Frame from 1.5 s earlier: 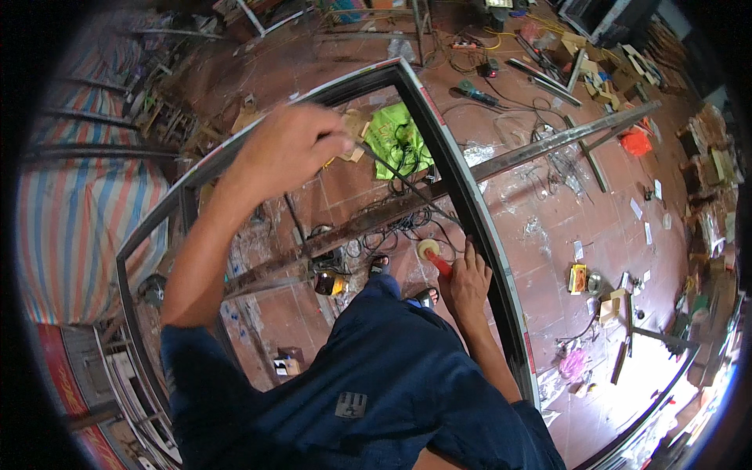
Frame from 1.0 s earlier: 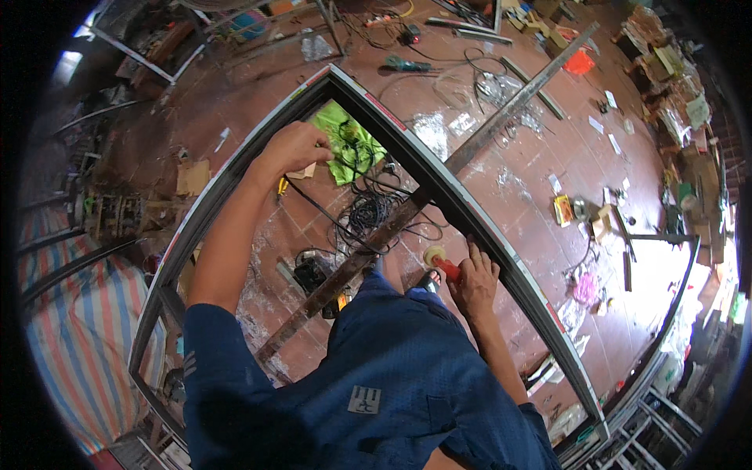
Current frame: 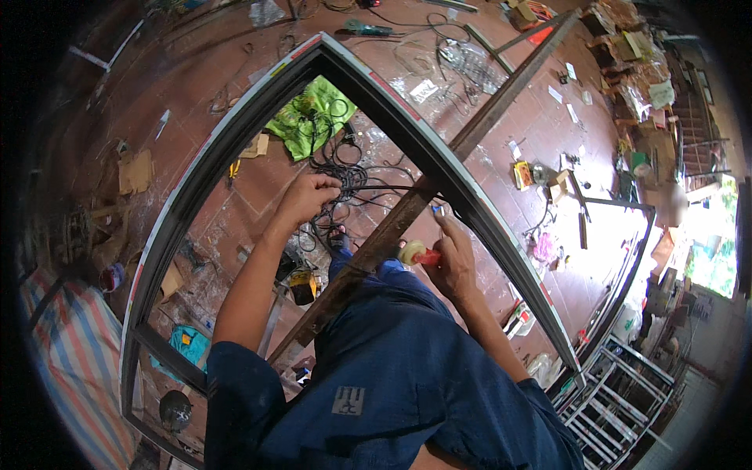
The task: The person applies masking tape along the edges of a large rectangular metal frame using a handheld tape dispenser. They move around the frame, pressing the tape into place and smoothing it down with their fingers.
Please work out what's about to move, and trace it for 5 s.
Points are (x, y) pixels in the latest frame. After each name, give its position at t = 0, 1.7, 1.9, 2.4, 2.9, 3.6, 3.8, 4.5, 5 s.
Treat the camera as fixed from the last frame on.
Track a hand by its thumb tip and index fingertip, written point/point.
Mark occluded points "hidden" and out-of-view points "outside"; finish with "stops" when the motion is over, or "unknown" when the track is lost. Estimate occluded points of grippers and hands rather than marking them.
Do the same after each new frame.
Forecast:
red roller tool with cream wheel: (427, 256) (421, 242) (420, 240) (413, 232) (407, 223) (406, 203) (392, 195) (388, 178) (386, 166)
long black rubber seal strip: (367, 188) (335, 190) (337, 184) (339, 195) (354, 219) (360, 211) (362, 215) (359, 205) (357, 207)
left hand: (334, 193)/(339, 188) (387, 147)/(380, 143) (386, 142)/(378, 137) (388, 145)/(382, 139) (391, 141)/(388, 135) (391, 141)/(387, 136) (393, 142)/(388, 137) (392, 141)/(390, 135) (388, 135)/(382, 129)
right hand: (422, 254)/(437, 246) (430, 249)/(443, 242) (430, 246)/(443, 237) (426, 240)/(438, 231) (417, 229)/(430, 218) (409, 218)/(421, 200) (395, 209)/(409, 188) (391, 192)/(404, 173) (385, 185)/(398, 164)

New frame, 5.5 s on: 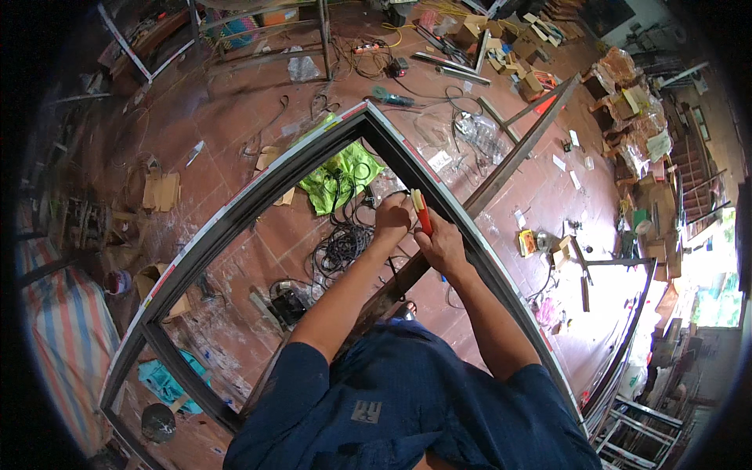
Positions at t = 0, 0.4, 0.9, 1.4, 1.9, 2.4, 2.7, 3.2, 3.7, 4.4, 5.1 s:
red roller tool with cream wheel: (423, 216) (421, 218) (475, 226) (501, 237) (501, 244) (499, 239) (496, 238) (493, 235) (489, 234) (449, 265) (479, 305)
long black rubber seal strip: (397, 193) (391, 193) (387, 199) (368, 200) (355, 218) (352, 219) (356, 221) (350, 224) (353, 229) (419, 241) (419, 241)
left hand: (414, 202)/(412, 209) (416, 199)/(411, 206) (420, 199)/(413, 204) (409, 198)/(405, 200) (400, 206)/(398, 206) (395, 204)/(387, 203) (398, 211)/(391, 211) (396, 220)/(390, 220) (403, 222)/(394, 222) (446, 260)/(439, 237) (475, 294)/(467, 269)
right hand: (420, 233)/(425, 218) (419, 234)/(422, 214) (459, 227)/(455, 223) (491, 234)/(481, 235) (492, 241)/(479, 242) (489, 238)/(476, 241) (486, 237)/(473, 240) (484, 239)/(469, 244) (482, 236)/(467, 237) (483, 244)/(469, 243) (478, 242)/(469, 247)

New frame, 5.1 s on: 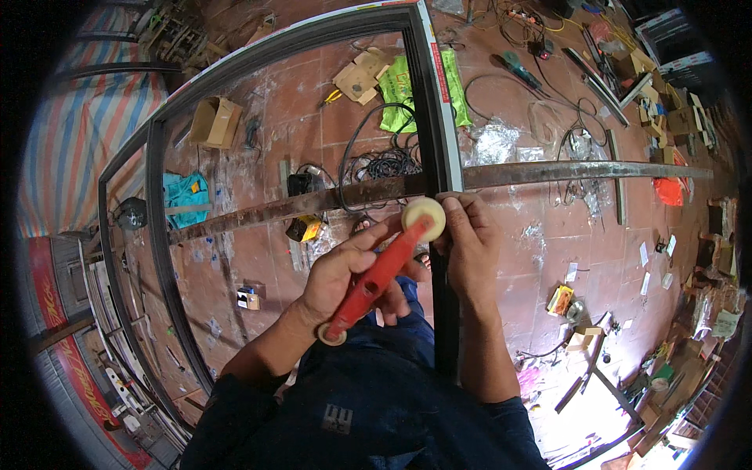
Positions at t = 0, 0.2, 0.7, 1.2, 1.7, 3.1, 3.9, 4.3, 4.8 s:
red roller tool with cream wheel: (381, 273) (389, 275) (373, 248) (351, 108) (386, 104) (395, 108) (405, 135) (392, 157) (397, 148)
left hand: (375, 248)/(410, 222) (391, 260)/(416, 229) (372, 222)/(381, 199) (374, 86)/(376, 111) (413, 91)/(409, 117) (416, 103)/(409, 127) (431, 122)/(428, 144) (418, 139)/(413, 163) (415, 139)/(415, 165)
right hand: (451, 202)/(437, 201) (449, 208)/(440, 199) (449, 226)/(471, 199) (434, 202)/(472, 158) (435, 203)/(471, 160) (439, 232)/(471, 194) (437, 233)/(466, 198) stops

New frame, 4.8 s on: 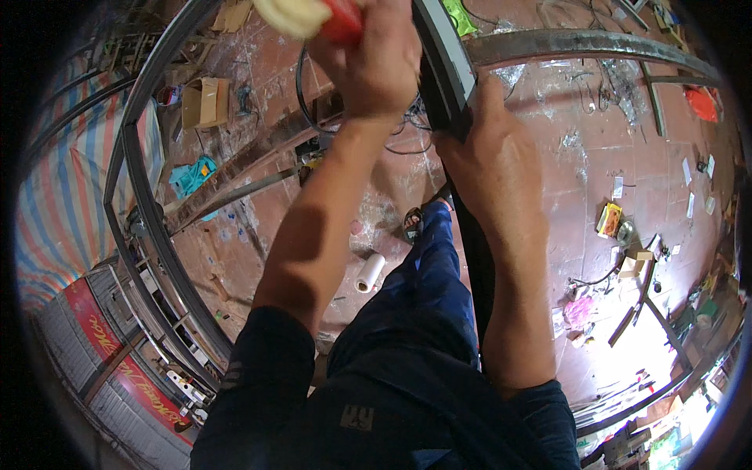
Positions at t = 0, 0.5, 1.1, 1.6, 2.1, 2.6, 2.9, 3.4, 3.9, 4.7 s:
red roller tool with cream wheel: (341, 20) (329, 62) (327, 82) (339, 69) (334, 58) (345, 75) (309, 111) (335, 93) (351, 68) (336, 139)
left hand: (362, 0)/(380, 38) (353, 35)/(376, 77) (343, 49)/(376, 90) (386, 40)/(396, 83) (349, 45)/(379, 68) (381, 53)/(405, 96) (354, 68)/(380, 108) (371, 63)/(388, 95) (381, 45)/(397, 90) (369, 102)/(393, 135)
right hand: (450, 135)/(478, 83) (448, 129)/(477, 90) (457, 120)/(480, 100) (457, 149)/(491, 100) (461, 174)/(494, 128) (461, 172)/(490, 132) (461, 174)/(492, 135) (463, 171)/(492, 138) stops

